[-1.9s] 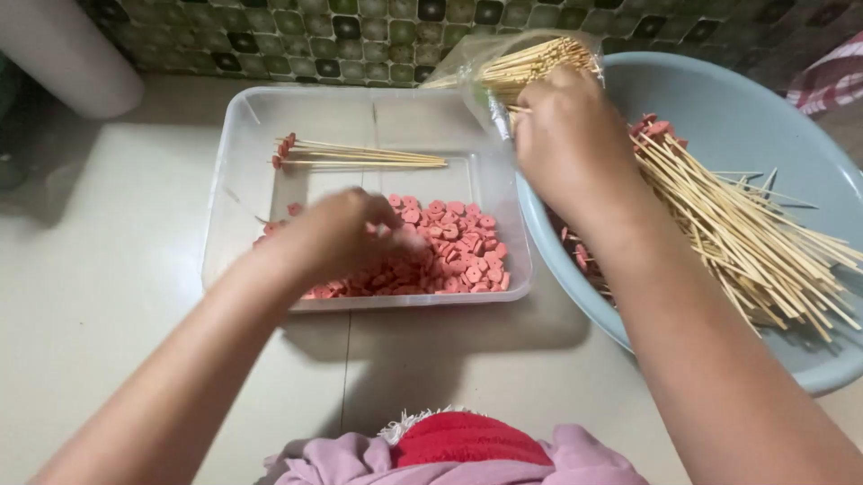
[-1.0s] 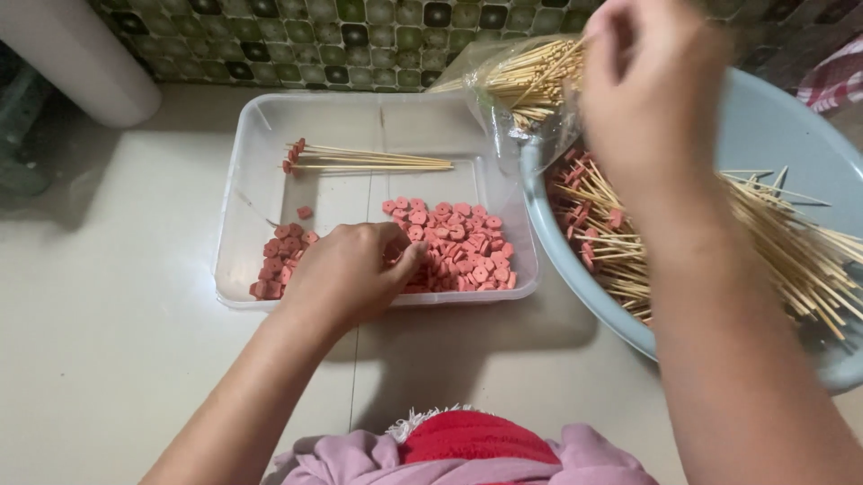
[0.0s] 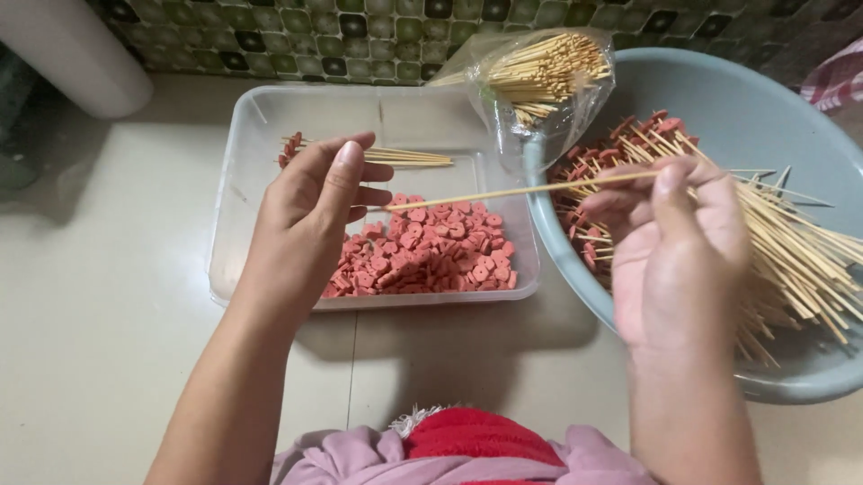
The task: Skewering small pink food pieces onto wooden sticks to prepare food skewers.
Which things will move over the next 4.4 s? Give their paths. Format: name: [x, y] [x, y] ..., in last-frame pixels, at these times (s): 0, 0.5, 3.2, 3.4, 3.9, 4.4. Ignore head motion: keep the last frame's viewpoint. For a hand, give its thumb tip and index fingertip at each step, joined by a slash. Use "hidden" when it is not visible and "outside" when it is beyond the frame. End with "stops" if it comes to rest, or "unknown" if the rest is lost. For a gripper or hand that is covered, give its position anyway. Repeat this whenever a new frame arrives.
thin wooden skewer: [526, 190] [519, 228] [696, 117] [460, 173] [429, 213] [427, 240]
left hand: [353, 153]/[377, 145] [412, 193]/[426, 185] [380, 261]/[377, 254] [365, 265]/[377, 262] [379, 273]/[381, 275] [379, 259]/[374, 263]
right hand: [669, 169]/[659, 168] [638, 215]/[627, 216] [675, 250]/[641, 202] [522, 261]/[493, 221] [480, 256]/[451, 221] [485, 278]/[446, 235]

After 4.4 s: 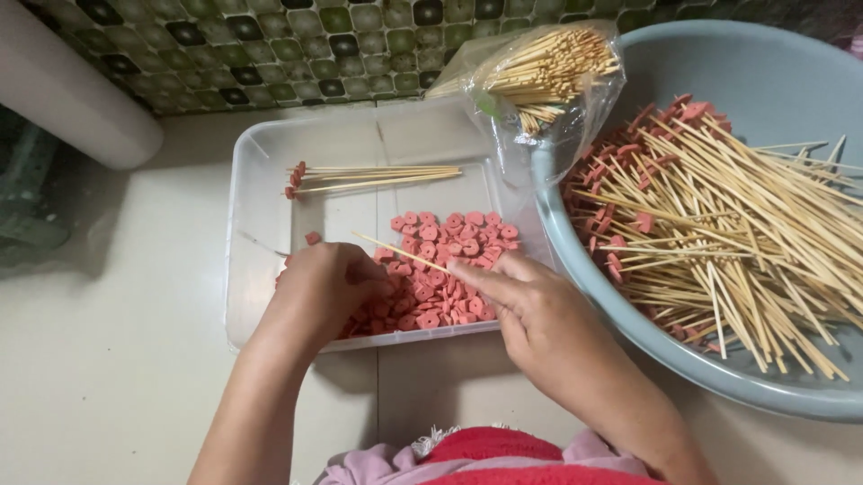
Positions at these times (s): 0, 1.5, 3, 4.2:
thin wooden skewer: [431, 267] [426, 260] [377, 170] [382, 188]
small pink food slice: hidden [344, 221] hidden [309, 187]
left hand: [387, 286]/[383, 291] [349, 230]/[347, 219] [303, 175]/[304, 197] [413, 272]/[400, 266]
right hand: [496, 300]/[451, 260] [496, 301]/[448, 259] [457, 329]/[436, 310] [511, 97]/[526, 74]

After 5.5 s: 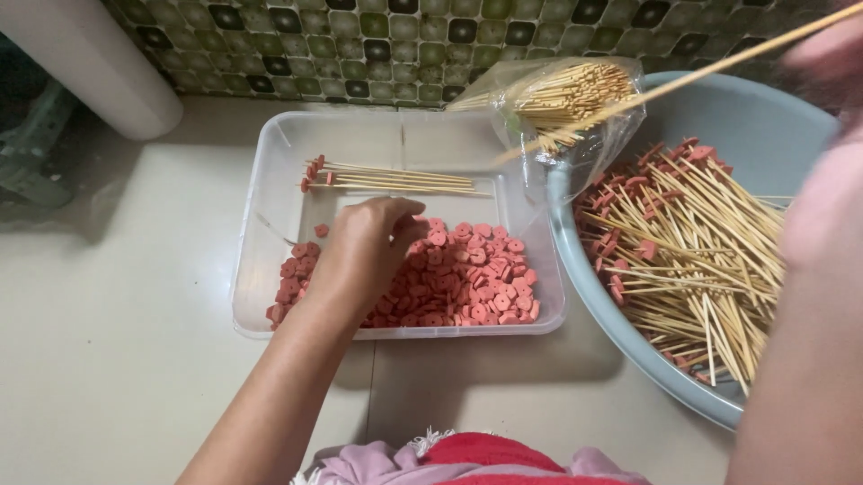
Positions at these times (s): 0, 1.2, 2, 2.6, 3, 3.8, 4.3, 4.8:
thin wooden skewer: hidden [469, 198] [435, 215] [436, 215] [438, 217] [427, 220] [425, 224] [422, 226]
left hand: [411, 229]/[410, 224] [392, 220]/[393, 224] [397, 264]/[412, 251] [411, 249]/[423, 241] [415, 260]/[425, 220] [354, 192]/[349, 173] [350, 189]/[344, 168] [350, 189]/[339, 166]

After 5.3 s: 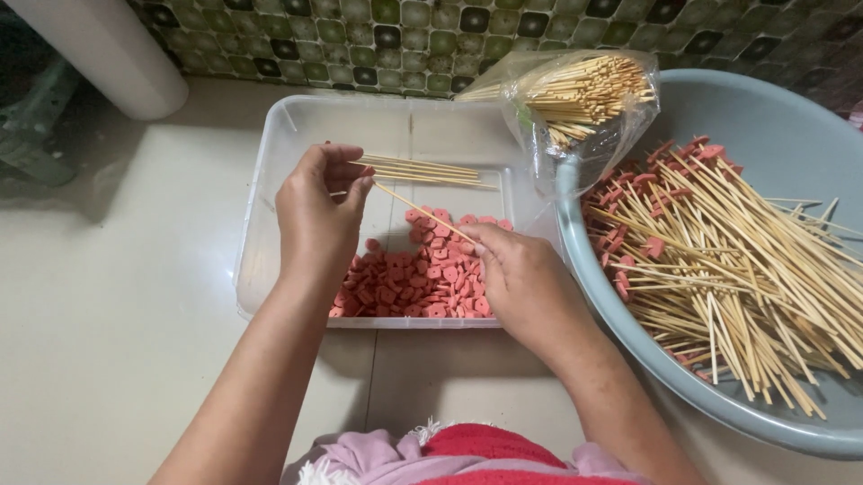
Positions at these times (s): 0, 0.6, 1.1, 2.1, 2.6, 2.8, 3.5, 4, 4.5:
thin wooden skewer: [434, 218] [435, 221] [436, 219] [420, 205] [404, 178] stops
small pink food slice: [367, 175] [372, 172] [373, 169] hidden hidden hidden [323, 185] stops
left hand: [365, 182]/[357, 156] [372, 178]/[366, 157] [371, 180]/[372, 158] [369, 204]/[369, 205] [357, 177]/[360, 180] [372, 184]/[375, 178] [419, 251]/[410, 237] [417, 255]/[421, 245] [411, 247]/[423, 250]
right hand: [484, 249]/[456, 234] [476, 247]/[465, 239] [478, 245]/[467, 239] [467, 250]/[472, 221] [467, 252]/[472, 226] [470, 256]/[471, 229] [476, 242]/[464, 221] [587, 131]/[571, 116] [604, 146]/[589, 157]

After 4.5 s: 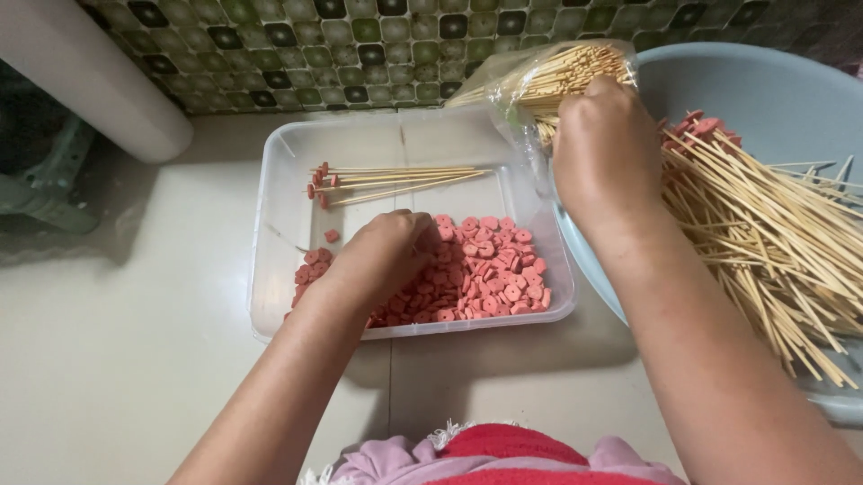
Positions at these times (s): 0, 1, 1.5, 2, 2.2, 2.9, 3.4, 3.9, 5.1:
thin wooden skewer: hidden [575, 118] [644, 43] [674, 112] [585, 196] [517, 203] [469, 193] [422, 183] [423, 198]
left hand: [416, 250]/[428, 252] [419, 246]/[429, 247] [415, 242]/[433, 248] [433, 234]/[428, 230] [410, 175]/[414, 175] [431, 204]/[440, 209] [440, 225]/[396, 215] [427, 263]/[427, 250] [384, 191]/[384, 168]
right hand: [593, 129]/[580, 141] [644, 125]/[614, 133] outside/[770, 15] outside/[842, 107] [738, 151]/[752, 132] [573, 212]/[595, 205] [543, 229]/[501, 193] [509, 246]/[475, 222] [490, 236]/[466, 228]

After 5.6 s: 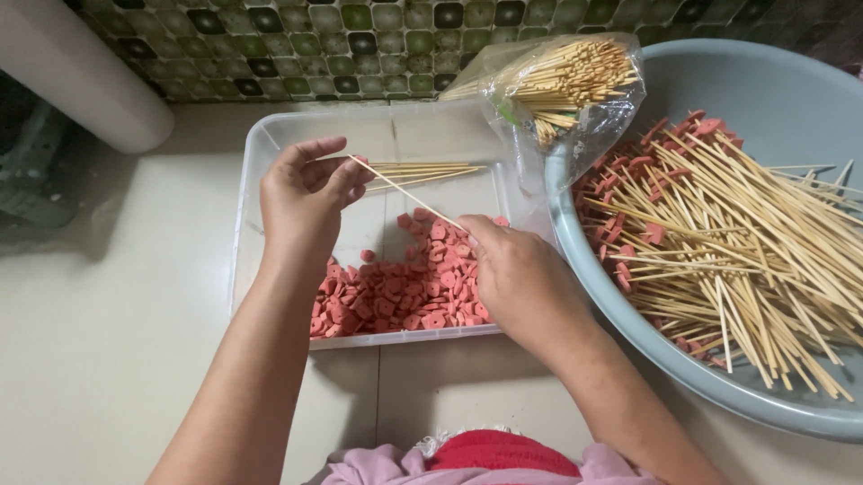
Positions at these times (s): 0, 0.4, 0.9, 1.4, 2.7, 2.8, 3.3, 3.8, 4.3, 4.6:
thin wooden skewer: [418, 202] [415, 200] [413, 199] [416, 202] [429, 205] [429, 204] [427, 223] [408, 222] [394, 165] [397, 170]
left hand: [356, 169]/[344, 145] [348, 162]/[335, 143] [345, 160]/[332, 141] [347, 164]/[331, 141] [360, 179]/[358, 142] [360, 184]/[356, 134] [412, 219]/[410, 215] [370, 227]/[369, 232] [361, 183]/[365, 181] [380, 194]/[374, 169]
right hand: [487, 243]/[457, 231] [487, 245]/[455, 230] [489, 244]/[455, 230] [487, 246]/[456, 230] [483, 246]/[460, 231] [483, 247]/[460, 232] [474, 246]/[455, 228] [472, 246]/[472, 186] [466, 248]/[466, 195] [463, 248]/[450, 202]

